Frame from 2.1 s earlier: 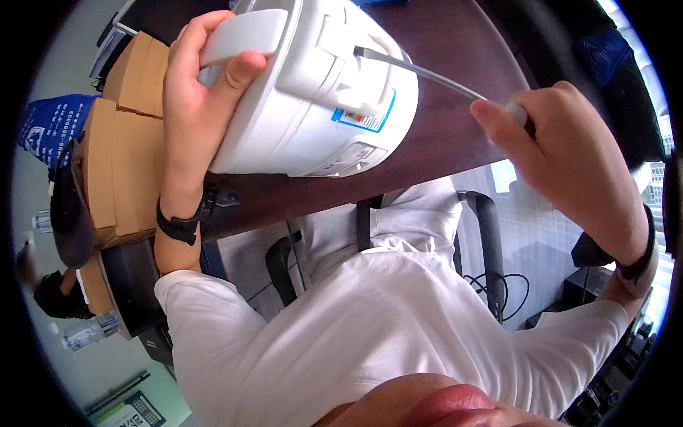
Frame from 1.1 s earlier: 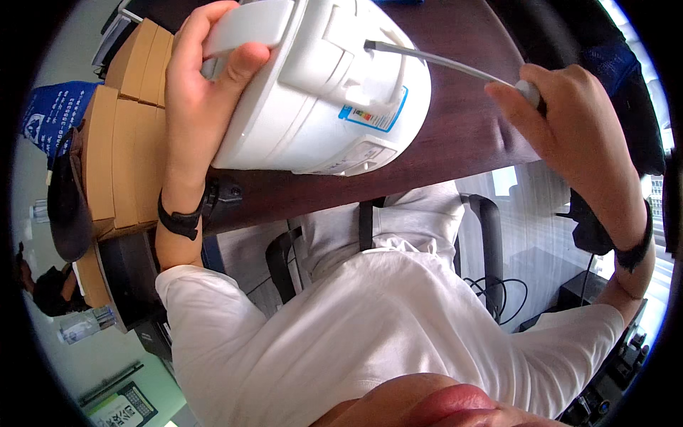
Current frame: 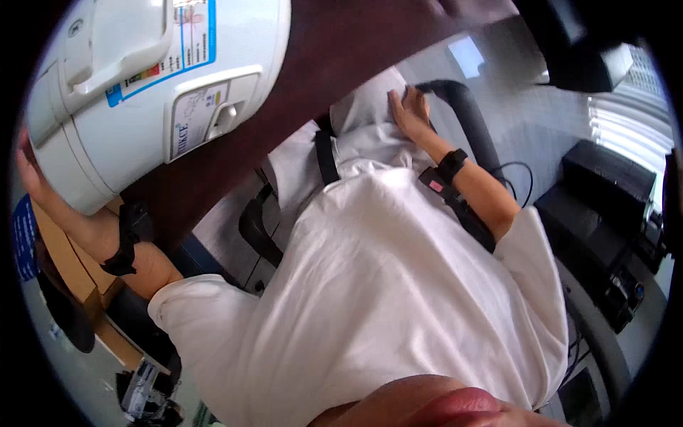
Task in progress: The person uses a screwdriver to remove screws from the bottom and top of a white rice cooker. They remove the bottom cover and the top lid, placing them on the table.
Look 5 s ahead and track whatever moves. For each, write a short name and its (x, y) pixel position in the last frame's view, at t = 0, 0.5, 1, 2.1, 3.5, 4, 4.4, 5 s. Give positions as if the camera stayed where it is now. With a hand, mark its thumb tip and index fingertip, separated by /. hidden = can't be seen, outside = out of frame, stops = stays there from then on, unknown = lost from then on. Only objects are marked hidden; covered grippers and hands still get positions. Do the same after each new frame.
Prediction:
white rice cooker: (149, 91) (152, 90) (163, 78) (151, 59) (127, 93) (135, 80) (134, 78) (150, 48)
long screwdriver with gray handle: hidden hidden hidden hidden hidden (461, 73) (502, 47) (519, 17)
left hand: (42, 160)/(41, 129) (41, 172)/(43, 144) (58, 117)/(53, 70) (58, 105)/(63, 63) (67, 128)/(51, 114) (70, 140)/(57, 125) (61, 141)/(49, 128) (85, 60)/(70, 43)
right hand: (388, 94)/(402, 87) (427, 149)/(434, 158) (425, 137)/(435, 155) (355, 138)/(357, 133) unknown

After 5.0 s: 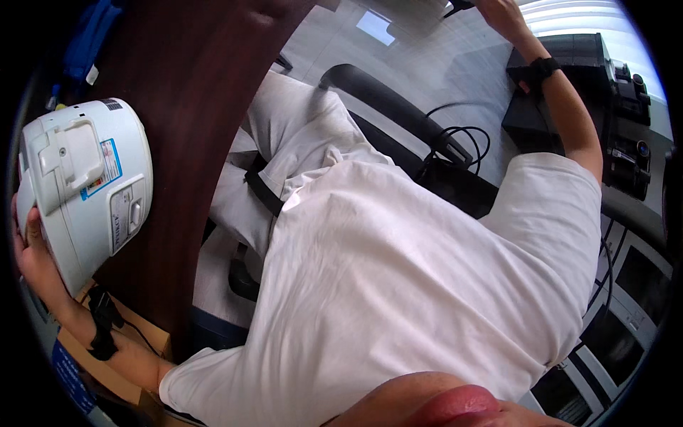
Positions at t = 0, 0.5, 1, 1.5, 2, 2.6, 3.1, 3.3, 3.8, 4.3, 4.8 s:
white rice cooker: (85, 184) (78, 187) (79, 221) (81, 217) (80, 218) (81, 207) (79, 205) (78, 200) (79, 189) (83, 181) (85, 176)
long screwdriver with gray handle: outside outside (140, 86) (133, 78) (119, 48) (148, 30) (153, 8) outside (158, 1) (167, 7) (161, 13)
left hand: (44, 218)/(27, 206) (49, 190)/(26, 180) (57, 263)/(32, 231) (56, 257)/(30, 227) (56, 268)/(34, 230) (51, 241)/(29, 208) (52, 233)/(28, 207) (47, 216)/(30, 193) (52, 205)/(29, 179) (50, 200)/(29, 177) (51, 198)/(29, 174)
right hand: (475, 2)/outside outside (163, 88)/(173, 71) (171, 73)/(150, 55) (161, 13)/(130, 5) outside outside outside outside outside outside

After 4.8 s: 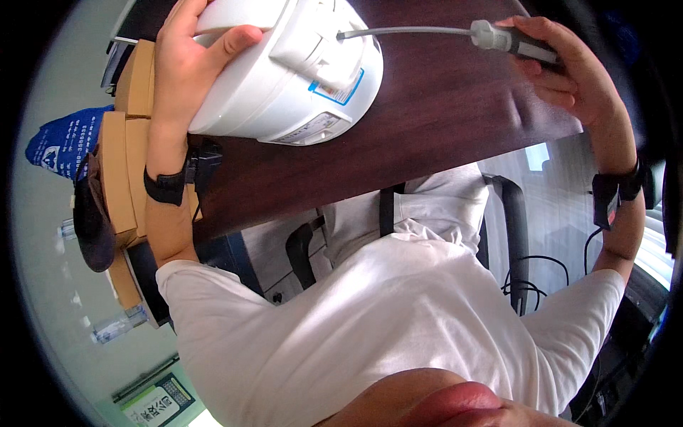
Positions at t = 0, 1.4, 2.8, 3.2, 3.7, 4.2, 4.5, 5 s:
white rice cooker: (288, 68) (292, 62) (297, 57) (291, 57) (299, 58) (295, 57) (270, 77) (265, 78)
long screwdriver with gray handle: (459, 31) (464, 13) (446, 85) (437, 67) (446, 37) (436, 53) (401, 27) (325, 10)
left hand: (247, 49)/(228, 0) (255, 33)/outside (262, 27)/outside (252, 20)/outside (255, 39)/outside (251, 36)/outside (200, 81)/(190, 34) (209, 77)/(202, 29)
right hand: (520, 6)/(493, 25) (527, 20)/(521, 6) (489, 125)/(470, 128) (468, 121)/(469, 93) (475, 57)/(473, 26) (470, 69)/(454, 67) (442, 37)/(439, 36) (472, 26)/outside

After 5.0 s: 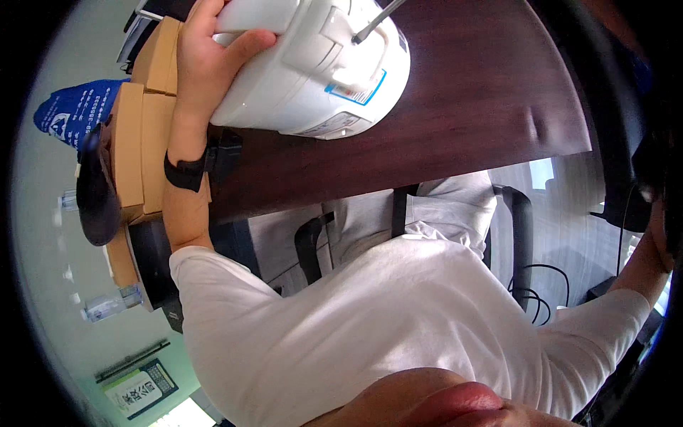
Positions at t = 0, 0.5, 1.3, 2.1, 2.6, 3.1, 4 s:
white rice cooker: (314, 62) (289, 50) (283, 61) (286, 64) (286, 63) (265, 71) (272, 72)
long screwdriver with gray handle: (390, 9) (464, 11) (423, 81) (425, 87) (432, 83) (399, 68) outside
left hand: (263, 50)/(253, 4) (248, 23)/outside (226, 57)/(216, 20) (231, 60)/(216, 20) (233, 55)/(219, 16) (199, 73)/(194, 36) (244, 65)/(229, 16)
right hand: (517, 49)/(508, 11) (522, 65)/(524, 24) (463, 128)/(450, 111) (464, 136)/(456, 115) (464, 135)/(457, 103) (450, 131)/(440, 88) (512, 24)/outside

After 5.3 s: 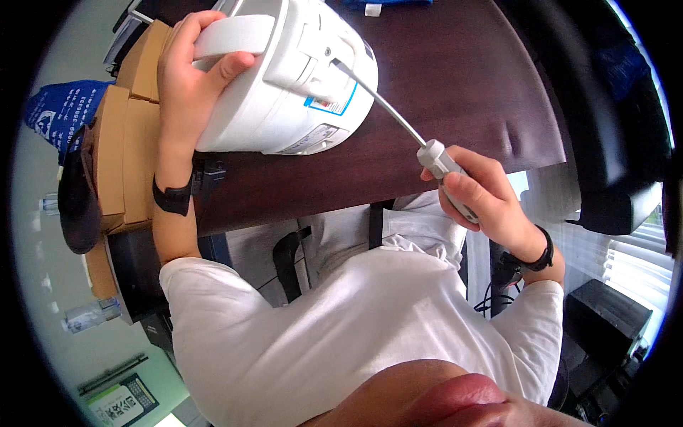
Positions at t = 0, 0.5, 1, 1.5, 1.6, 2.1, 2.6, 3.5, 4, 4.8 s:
white rice cooker: (288, 77) (246, 108) (272, 75) (300, 53) (302, 55) (306, 59) (307, 60) (309, 60) (297, 60) (302, 58)
long screwdriver with gray handle: (416, 136) (396, 130) (384, 122) (403, 109) (403, 116) (395, 127) (388, 121) (389, 127) (389, 119) (403, 34)
left hand: (258, 62)/(228, 28) (208, 158)/(165, 126) (254, 116)/(211, 97) (284, 94)/(257, 74) (286, 95)/(259, 74) (294, 105)/(263, 78) (292, 106)/(270, 73) (295, 109)/(273, 83) (298, 105)/(278, 83) (301, 108)/(278, 85)
right hand: (445, 173)/(424, 182) (432, 180)/(412, 178) (409, 162)/(410, 157) (421, 148)/(420, 143) (422, 152)/(421, 147) (409, 163)/(415, 154) (402, 161)/(408, 144) (403, 165)/(411, 148) (400, 161)/(408, 145) (448, 23)/(424, 10)

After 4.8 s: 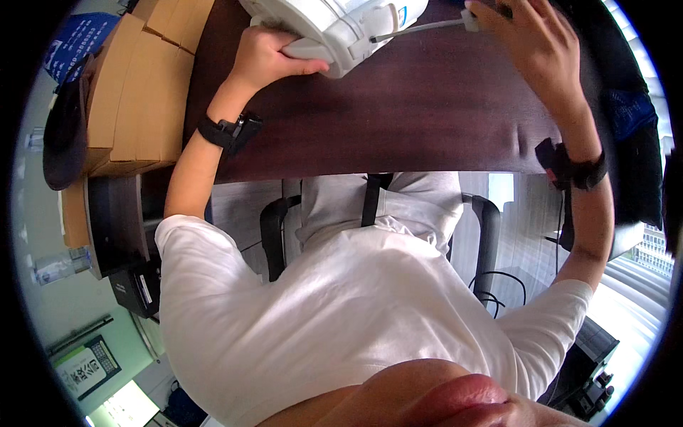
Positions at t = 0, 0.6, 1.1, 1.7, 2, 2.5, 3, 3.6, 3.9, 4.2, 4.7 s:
long screwdriver with gray handle: (448, 22) (460, 71) (413, 104) (412, 109) (414, 108) (434, 99) (461, 43) (419, 100) (415, 108) (413, 109) (413, 114)
right hand: (491, 25)/(475, 7) (460, 101)/(455, 106) (424, 122)/(412, 147) (423, 127)/(411, 147) (422, 127)/(411, 147) (436, 129)/(448, 136) (503, 50)/(504, 40) (425, 124)/(423, 142) (422, 128)/(418, 153) (423, 125)/(415, 156) (415, 127)/(415, 166)

